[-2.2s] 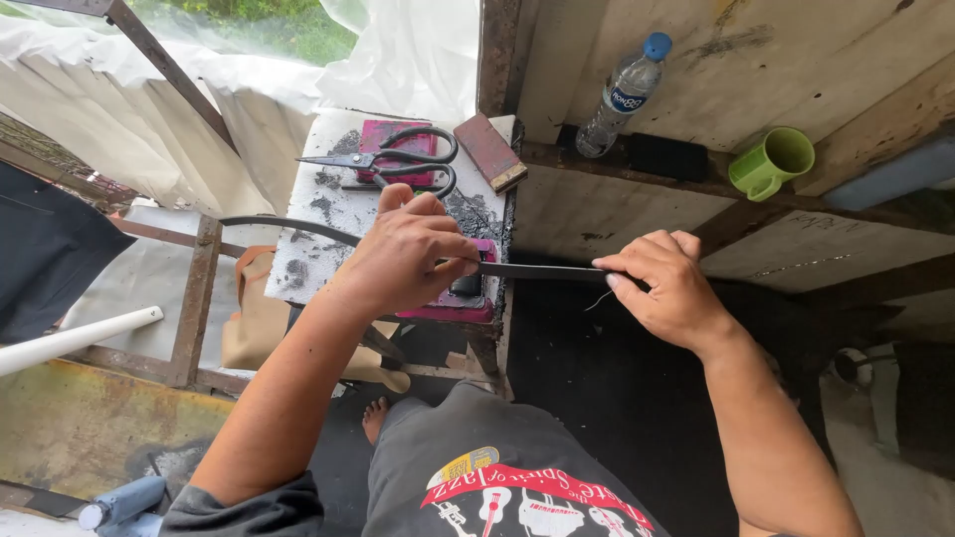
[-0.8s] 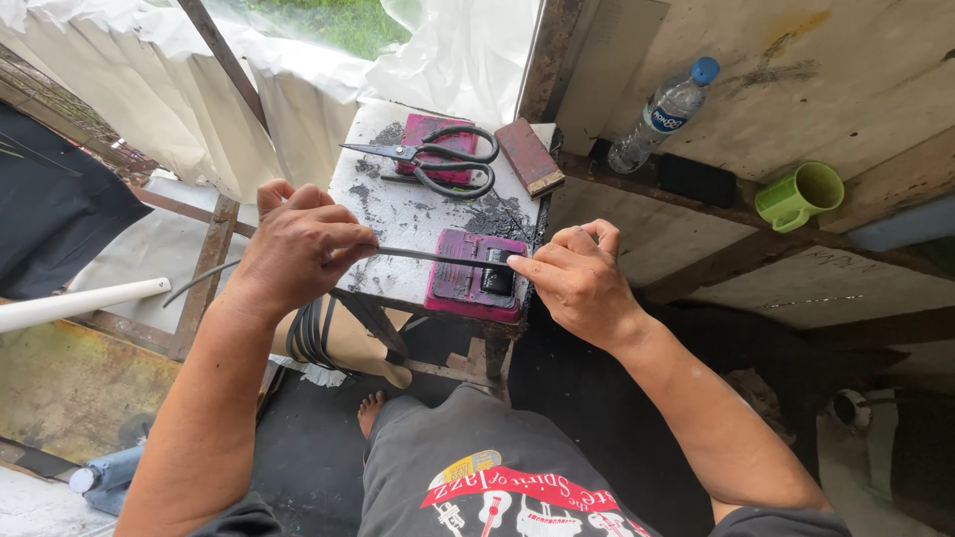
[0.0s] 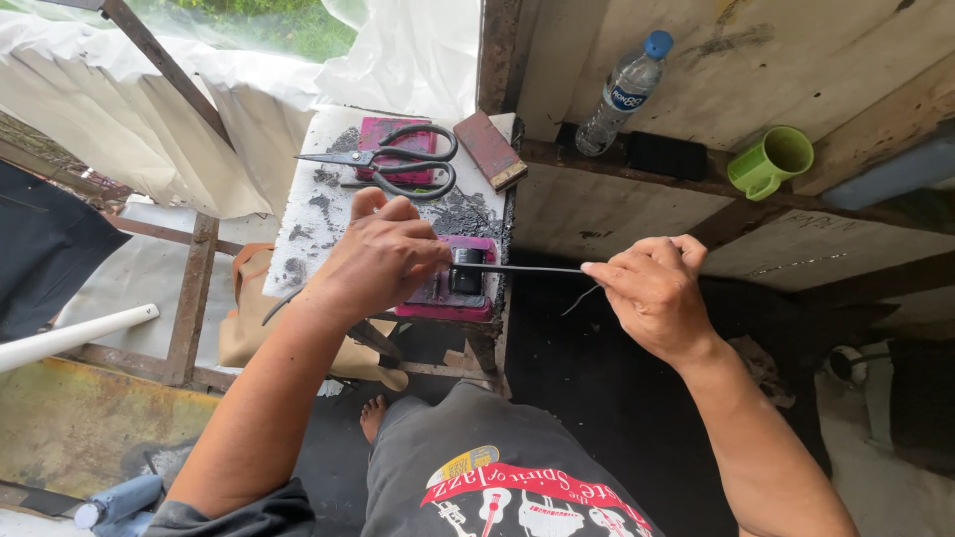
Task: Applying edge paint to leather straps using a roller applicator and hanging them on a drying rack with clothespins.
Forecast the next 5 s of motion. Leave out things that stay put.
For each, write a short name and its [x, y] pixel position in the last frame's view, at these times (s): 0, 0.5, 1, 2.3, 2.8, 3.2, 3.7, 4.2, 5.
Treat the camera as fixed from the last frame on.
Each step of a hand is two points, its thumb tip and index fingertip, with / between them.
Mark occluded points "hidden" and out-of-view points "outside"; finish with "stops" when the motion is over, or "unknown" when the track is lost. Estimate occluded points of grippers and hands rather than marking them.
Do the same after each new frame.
black leather strap: [507, 268] [538, 271] [544, 265] [423, 263] [469, 266] [514, 269] [564, 273] [577, 275] [490, 273]
left hand: [441, 262]/[440, 264] [482, 262]/[480, 260] [509, 258]/[503, 256] [305, 254]/[311, 249] [366, 258]/[366, 258] [418, 261]/[414, 263] [461, 264]/[455, 266] [489, 263]/[485, 261] [371, 268]/[374, 263]
right hand: [601, 272]/[588, 274] [624, 277]/[618, 273] [593, 267]/[575, 265] [500, 261]/[488, 262] [557, 266]/[546, 270] [606, 273]/[599, 275] [643, 277]/[641, 275] [638, 269]/[616, 274] [537, 270]/[527, 267]

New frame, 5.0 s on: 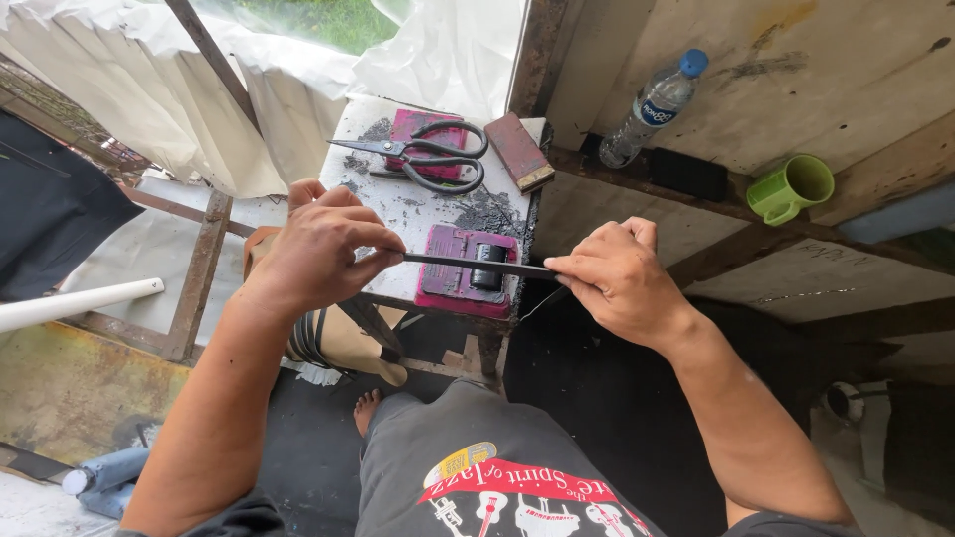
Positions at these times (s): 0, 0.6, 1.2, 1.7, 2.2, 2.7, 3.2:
black leather strap: [515, 270] [495, 266] [566, 273] [613, 278] [647, 273] [619, 258] [611, 254]
left hand: [399, 255]/[402, 250] [386, 249]/[386, 250] [460, 259]/[455, 262] [508, 268]/[505, 270] [526, 269]/[521, 272] [493, 254]/[493, 256] [495, 257]/[491, 260]
right hand: [561, 272]/[551, 268] [540, 268]/[527, 267] [617, 278]/[608, 280] [668, 284]/[662, 286] [709, 260]/[695, 273] [681, 237]/[657, 253] [667, 233]/[647, 249]

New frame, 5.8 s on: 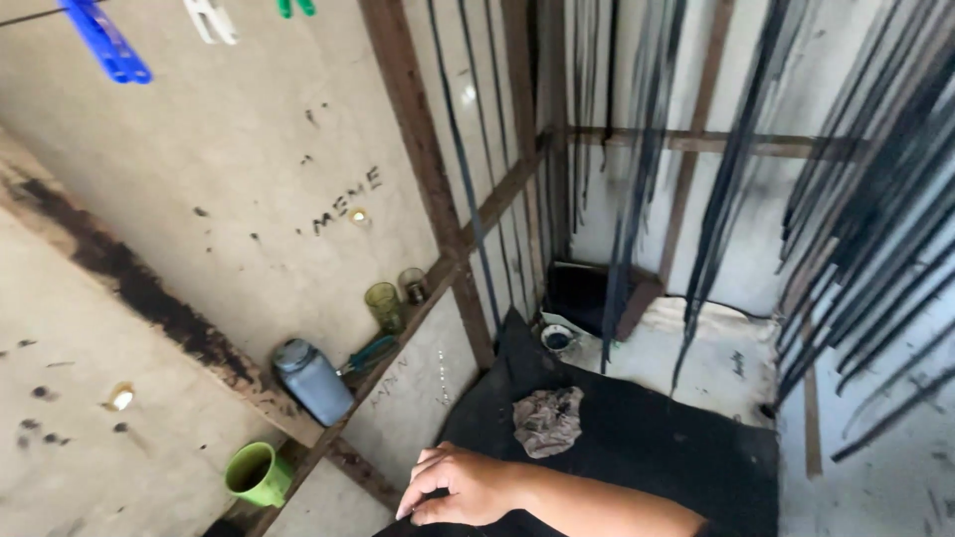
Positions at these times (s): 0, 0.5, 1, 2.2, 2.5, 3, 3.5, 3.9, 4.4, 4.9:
black leather strap: hidden hidden [416, 498] [458, 231] [453, 214] [431, 191] [433, 181] [432, 179] [436, 177] [438, 173]
right hand: [411, 520]/[400, 517] [445, 480]/[433, 486] [446, 496]/[426, 481] [440, 158]/[438, 147] [427, 123]/[426, 113] [396, 84]/[392, 71] [394, 67]/[393, 53] [392, 58]/[390, 44] [392, 49]/[390, 34] [428, 114]/[415, 92]

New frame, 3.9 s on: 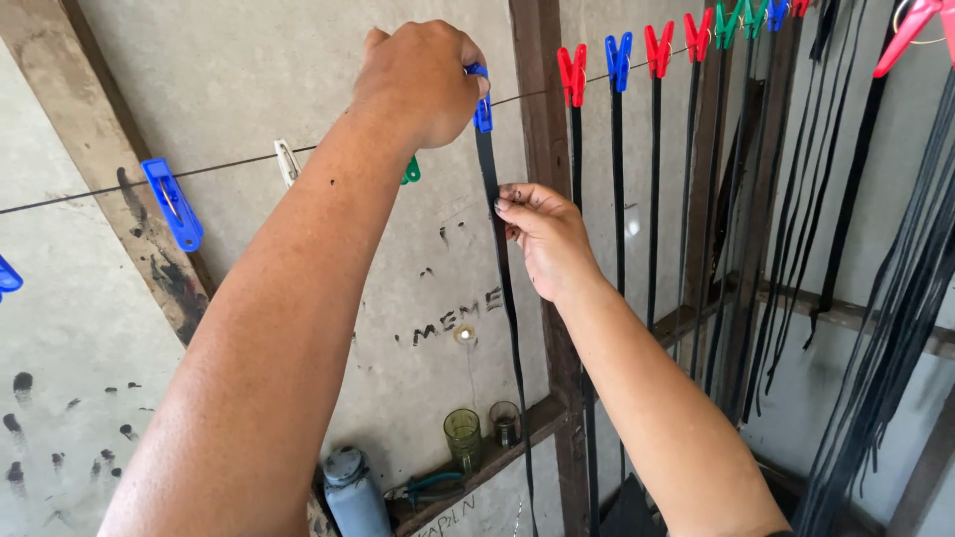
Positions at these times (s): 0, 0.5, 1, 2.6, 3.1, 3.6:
black leather strap: [513, 336] [518, 335] [515, 335] [533, 331] [536, 345] [594, 353]
blue clothespin: [480, 98] [482, 102] [492, 101] [507, 98] hidden hidden
left hand: [478, 75]/[480, 92] [484, 80]/[479, 92] [487, 85]/[477, 103] [494, 96]/[460, 93] unknown
right hand: [499, 207]/[501, 194] [500, 199]/[502, 185] [514, 273]/[511, 245] [547, 417]/[550, 381] [549, 425]/[549, 383] [584, 450]/[583, 409]

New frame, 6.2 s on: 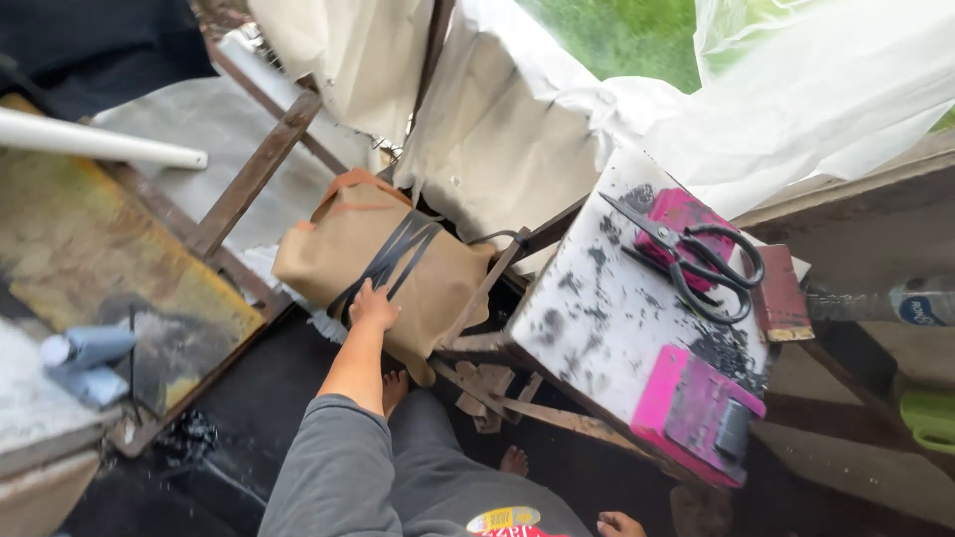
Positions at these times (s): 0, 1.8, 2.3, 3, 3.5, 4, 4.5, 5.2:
black leather strap: hidden [503, 412] [499, 476] [634, 527] outside [639, 450] [663, 396] [638, 355]
left hand: [399, 306]/[385, 288] [408, 329]/[420, 314] [396, 386]/[409, 395] [600, 518]/[611, 511] outside/[667, 508] [632, 474]/[655, 463] [741, 488]/[764, 480] [677, 415]/[691, 399]

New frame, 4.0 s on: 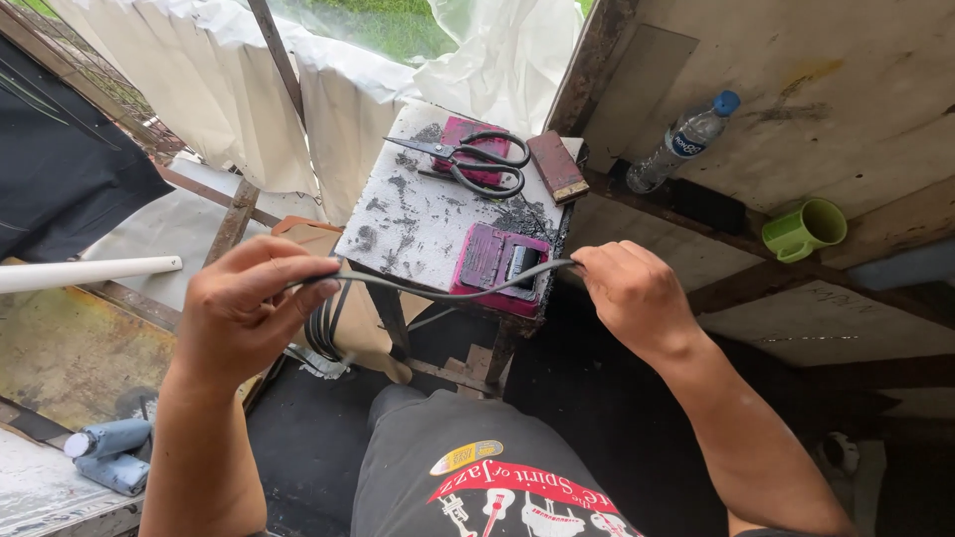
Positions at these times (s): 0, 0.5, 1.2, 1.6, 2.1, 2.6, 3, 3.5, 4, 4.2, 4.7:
black leather strap: [366, 277] [360, 233] [333, 212] [303, 193] [341, 219] [386, 227] [388, 235] [422, 242] [472, 251] [498, 257] [541, 268]
left hand: [334, 281]/[339, 265] [332, 237]/[324, 221] [296, 213]/[281, 194] [252, 185]/[244, 175] [298, 225]/[299, 215] [377, 232]/[379, 224] [376, 228]/[381, 226] [407, 237]/[412, 235] [455, 243]/[454, 245] [474, 249]/[473, 251] [514, 261]/[515, 263]
right hand: [585, 261]/[581, 265] [538, 261]/[543, 236] [529, 259]/[535, 240] [522, 257]/[522, 248] [513, 258]/[506, 261] [513, 261]/[509, 263] [521, 264]/[515, 264] [553, 265]/[545, 273] [603, 277]/[594, 284] [626, 284]/[618, 292] [666, 301]/[659, 306]

